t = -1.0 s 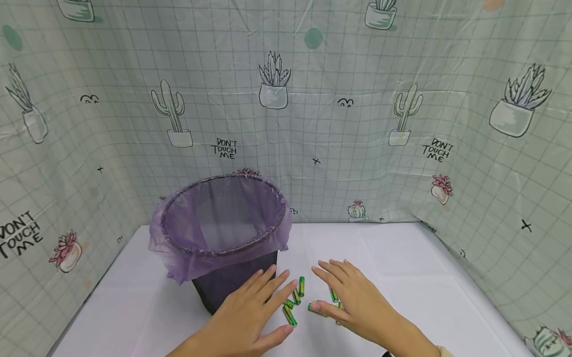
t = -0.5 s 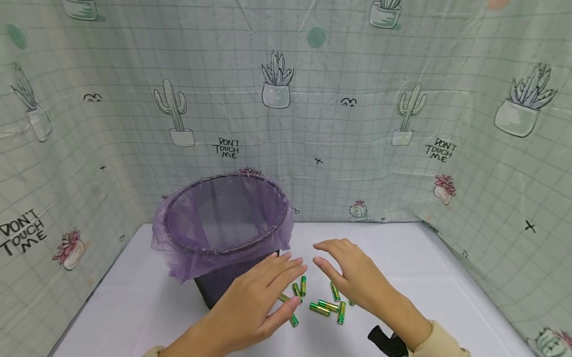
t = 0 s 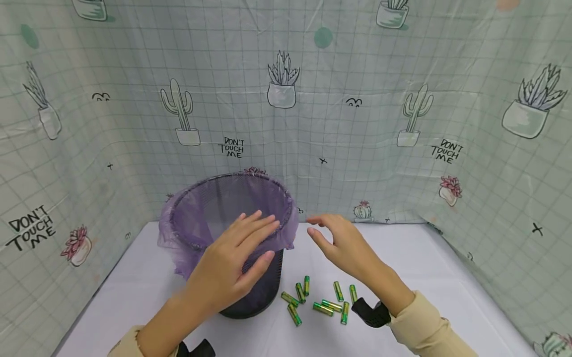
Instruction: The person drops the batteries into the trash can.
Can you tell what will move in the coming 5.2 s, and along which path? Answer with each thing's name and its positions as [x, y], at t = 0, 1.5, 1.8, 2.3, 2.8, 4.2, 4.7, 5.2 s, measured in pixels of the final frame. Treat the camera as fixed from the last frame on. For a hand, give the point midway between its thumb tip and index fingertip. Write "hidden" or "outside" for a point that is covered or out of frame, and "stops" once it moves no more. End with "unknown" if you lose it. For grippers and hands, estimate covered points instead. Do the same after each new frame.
green and gold battery: [353, 294] [353, 294] [353, 294] [353, 294] [353, 294] [352, 291] [349, 292] [348, 278]
left hand: [277, 237] [187, 193] [189, 195] [189, 200] [183, 206] stops
right hand: [310, 226] [323, 246] [325, 260] [341, 273] [357, 284] [357, 299] [357, 297] [354, 275]

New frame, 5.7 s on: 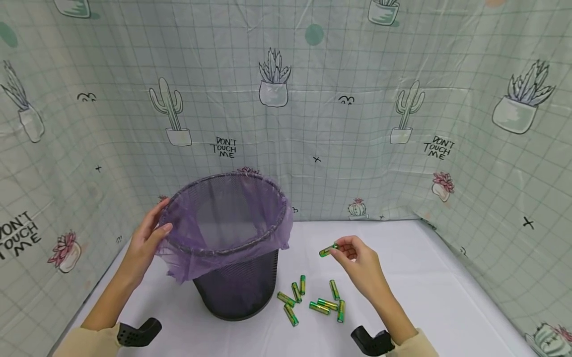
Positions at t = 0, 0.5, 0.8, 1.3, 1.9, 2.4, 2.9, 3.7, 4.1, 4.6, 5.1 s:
green and gold battery: [328, 250] [290, 219] [266, 222] [253, 232] hidden hidden hidden hidden hidden hidden hidden
right hand: [334, 247] [297, 218] [272, 218] [256, 227] [257, 230] [283, 229] [314, 243] [339, 273] [343, 288] [343, 303] [342, 310]

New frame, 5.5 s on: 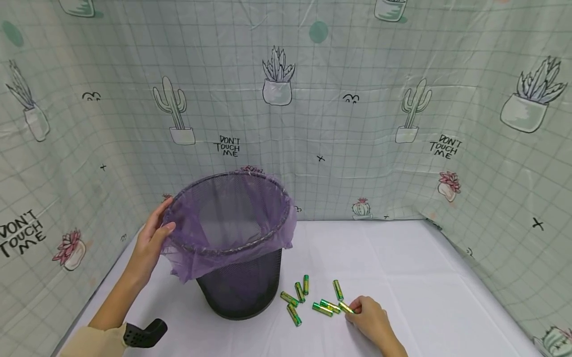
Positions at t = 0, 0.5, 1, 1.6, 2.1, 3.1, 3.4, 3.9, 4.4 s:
green and gold battery: [347, 309] [348, 303] [351, 288] [344, 261] [328, 235] [278, 221] [267, 224] hidden hidden
right hand: [349, 312] [351, 307] [351, 288] [344, 260] [330, 236] [279, 221] [264, 229] [261, 237] [261, 237]

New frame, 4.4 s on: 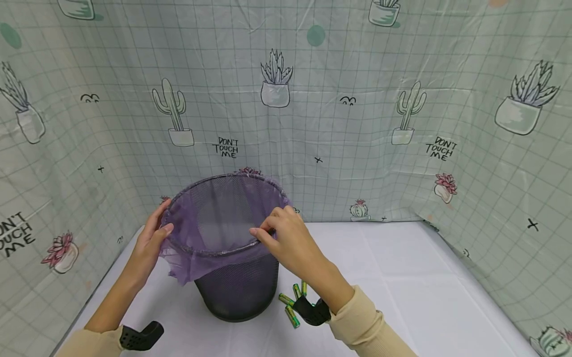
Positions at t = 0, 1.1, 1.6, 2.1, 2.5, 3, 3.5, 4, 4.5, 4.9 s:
right hand: [258, 236] [313, 243] [328, 258] [336, 271] [338, 281] [336, 292] [337, 294] [340, 294] [343, 288] [340, 279]

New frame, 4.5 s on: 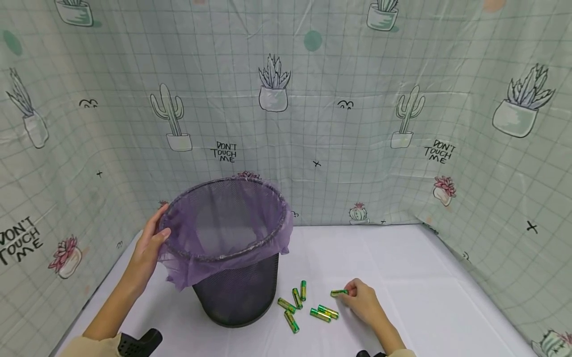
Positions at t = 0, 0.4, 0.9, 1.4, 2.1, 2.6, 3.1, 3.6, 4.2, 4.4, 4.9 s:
green and gold battery: [340, 293] [338, 287] [330, 269] [311, 251] [274, 235] [253, 238] hidden hidden hidden hidden hidden
right hand: [344, 291] [341, 282] [332, 267] [315, 248] [280, 231] [259, 233] [257, 236] [271, 236] [306, 249] [314, 256] [322, 270]

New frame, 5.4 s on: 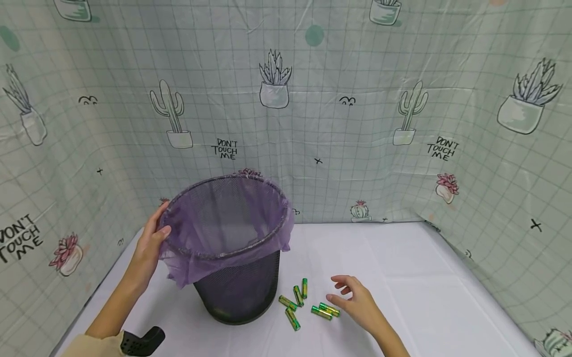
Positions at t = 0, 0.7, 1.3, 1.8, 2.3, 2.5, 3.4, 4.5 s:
green and gold battery: [330, 309] [330, 309] [330, 309] [330, 311] [331, 309] [330, 305] [317, 245] [270, 224]
right hand: [329, 285] [336, 305] [335, 311] [337, 314] [338, 310] [338, 307] [321, 244] [272, 221]

